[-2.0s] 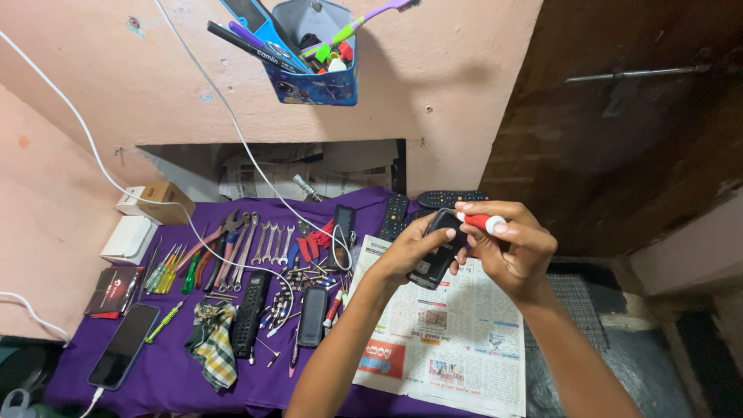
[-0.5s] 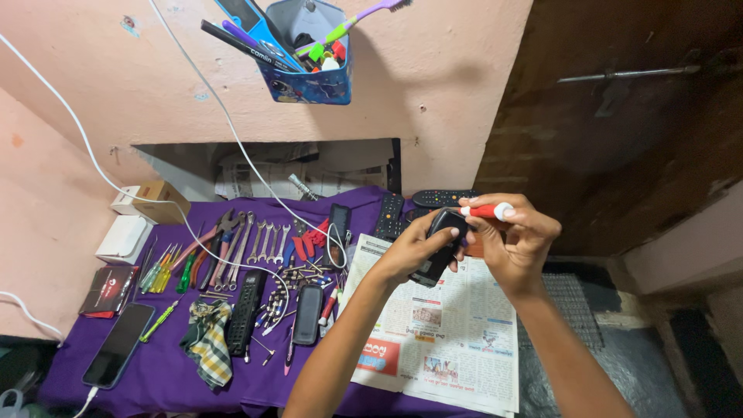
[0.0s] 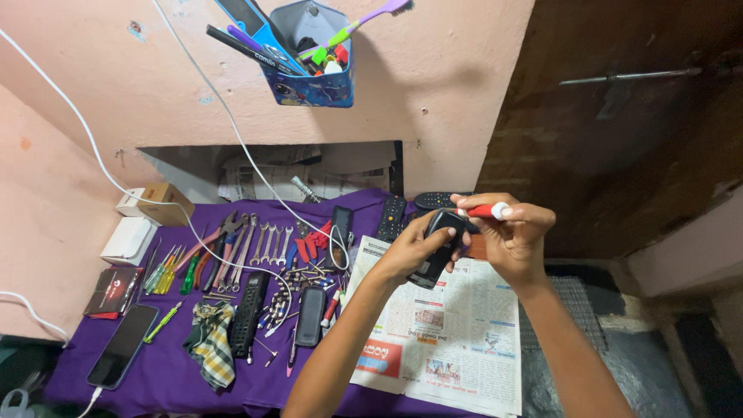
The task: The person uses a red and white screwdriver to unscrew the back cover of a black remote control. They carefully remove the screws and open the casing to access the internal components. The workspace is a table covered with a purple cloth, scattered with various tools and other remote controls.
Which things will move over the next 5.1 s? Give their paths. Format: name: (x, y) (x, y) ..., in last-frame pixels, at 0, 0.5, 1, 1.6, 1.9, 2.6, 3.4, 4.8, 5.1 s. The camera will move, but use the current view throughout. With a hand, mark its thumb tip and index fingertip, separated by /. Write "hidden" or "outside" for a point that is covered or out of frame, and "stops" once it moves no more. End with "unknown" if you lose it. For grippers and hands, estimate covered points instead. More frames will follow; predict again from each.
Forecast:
red and white screwdriver: (482, 211) (482, 205) (475, 209) (480, 198) (481, 197) (473, 205) stops
left hand: (454, 230)/(468, 224) (451, 228)/(463, 224) (451, 229)/(464, 223) (450, 228)/(466, 215) (449, 228)/(464, 215) (450, 225)/(458, 224) stops
right hand: (473, 215)/(506, 210) (467, 211)/(510, 204) (469, 213)/(500, 206) (466, 207)/(505, 192) (469, 203)/(509, 187) (460, 219)/(501, 204) (464, 212)/(492, 202) (457, 212)/(484, 202) (456, 217)/(495, 202)

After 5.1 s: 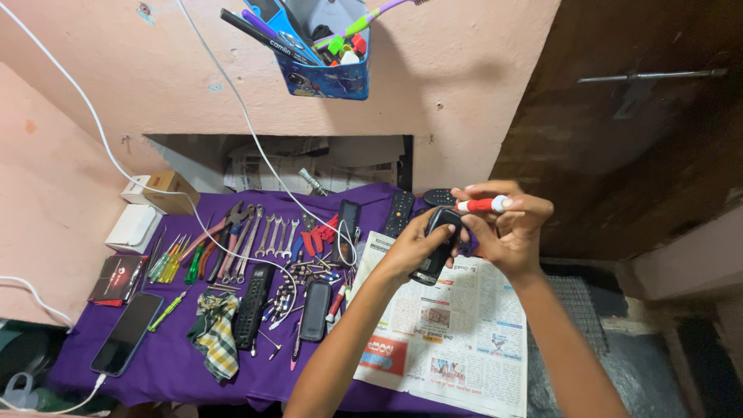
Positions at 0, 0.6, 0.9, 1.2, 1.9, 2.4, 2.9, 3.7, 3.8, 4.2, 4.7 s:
black phone-like handset: (435, 246) (434, 246) (434, 246) (433, 243) (426, 236) (427, 237) (429, 238) (429, 237) (430, 237) (425, 236) (422, 234)
red and white screwdriver: (479, 206) (481, 202) (474, 201) (485, 198) (478, 227) (463, 232) (454, 229) (460, 221) (461, 218) (457, 217) (456, 212)
left hand: (453, 226)/(463, 220) (452, 226)/(465, 217) (453, 229)/(469, 216) (452, 223)/(468, 217) (424, 201)/(450, 209) (426, 201)/(451, 208) (430, 204)/(446, 211) (430, 202)/(444, 210) (430, 200)/(445, 208) (427, 199)/(439, 212) (423, 198)/(436, 207)
right hand: (467, 216)/(508, 201) (471, 211)/(508, 199) (469, 207)/(497, 196) (473, 206)/(514, 194) (461, 237)/(501, 219) (448, 244)/(479, 227) (446, 244)/(465, 225) (446, 242)/(474, 214) (447, 232)/(477, 208) (458, 226)/(473, 204) (444, 227)/(471, 201)

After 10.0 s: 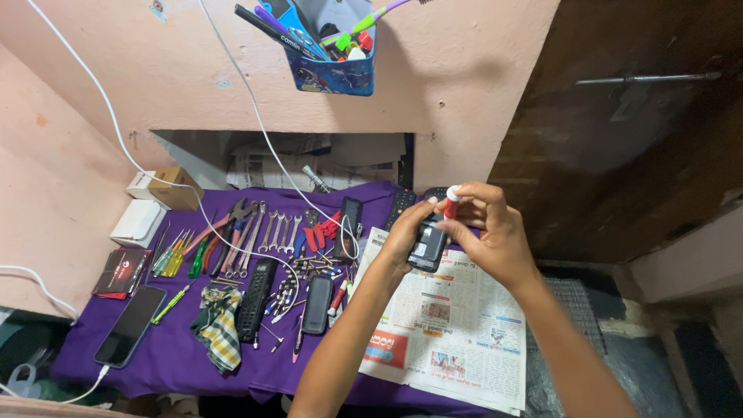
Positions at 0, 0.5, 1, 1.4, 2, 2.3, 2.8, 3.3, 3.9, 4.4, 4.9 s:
black phone-like handset: (432, 236) (433, 235) (464, 226) (483, 233) (498, 235) (504, 233) (500, 236) (491, 234) (498, 234) (491, 228) (483, 224)
red and white screwdriver: (449, 208) (502, 179) (474, 195) (455, 205) (432, 218) (465, 252) (476, 249) (476, 241) (470, 233) (468, 236) (465, 237)
left hand: (431, 199)/(444, 209) (437, 202)/(457, 210) (457, 195)/(473, 191) (474, 224)/(482, 216) (417, 219)/(410, 217) (467, 261)/(450, 260) (483, 259)/(465, 257) (477, 253)/(465, 253) (462, 248)/(487, 223) (466, 244)/(478, 225) (465, 234)/(466, 234)
right hand: (442, 226)/(461, 192) (501, 190)/(492, 189) (465, 244)/(455, 236) (486, 243)/(479, 232) (499, 246)/(495, 241) (504, 243)/(504, 235) (499, 247)/(498, 237) (491, 246)/(492, 233) (511, 216)/(491, 205) (503, 200)/(479, 194) (491, 201)/(472, 194)

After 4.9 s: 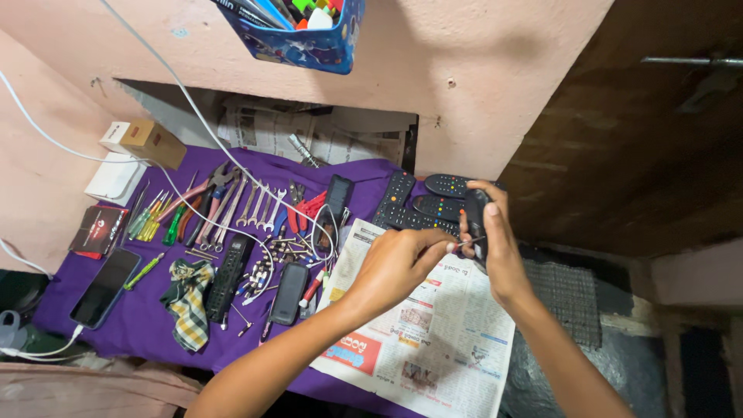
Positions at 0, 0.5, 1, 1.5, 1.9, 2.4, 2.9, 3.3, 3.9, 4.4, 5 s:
red and white screwdriver: (450, 246) (448, 236) (438, 243) (450, 238) (457, 229) (434, 244) (458, 228) (444, 234) (447, 241) (446, 242) (457, 241)
left hand: (450, 245)/(453, 242) (447, 250)/(454, 227) (438, 246)/(444, 238) (439, 241)/(435, 238) (448, 247)/(444, 236) (443, 238)/(450, 246) (441, 246)/(447, 225) (439, 258)/(452, 236) stops
right hand: (492, 203)/(472, 188) (497, 198)/(472, 182) (480, 201)/(460, 184) (488, 197)/(466, 182) (494, 190)/(471, 175) (487, 194)/(465, 175) (496, 191)/(473, 170) (501, 185)/(467, 169) (495, 190)/(462, 174) (494, 195)/(464, 179) (490, 196)/(465, 178)

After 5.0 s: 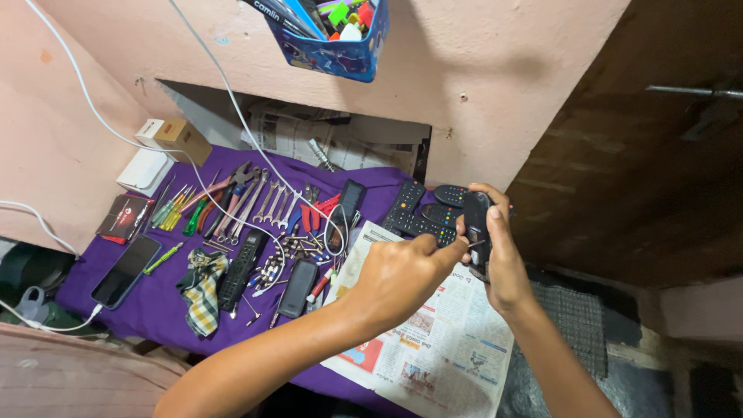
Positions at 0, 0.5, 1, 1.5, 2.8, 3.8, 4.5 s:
red and white screwdriver: (463, 247) (434, 249) (450, 244) (443, 245) (458, 233) (460, 236) (444, 242)
left hand: (445, 262)/(457, 244) (441, 257)/(451, 242) (441, 259)/(462, 233) (436, 259)/(462, 233) (429, 256)/(451, 233) (435, 250)/(454, 233) (429, 257)/(454, 232)
right hand: (497, 207)/(473, 190) (492, 209)/(474, 191) (494, 204)/(479, 187) (493, 199)/(478, 185) (498, 196)/(478, 184) (493, 197)/(472, 183) (493, 193)/(469, 180)

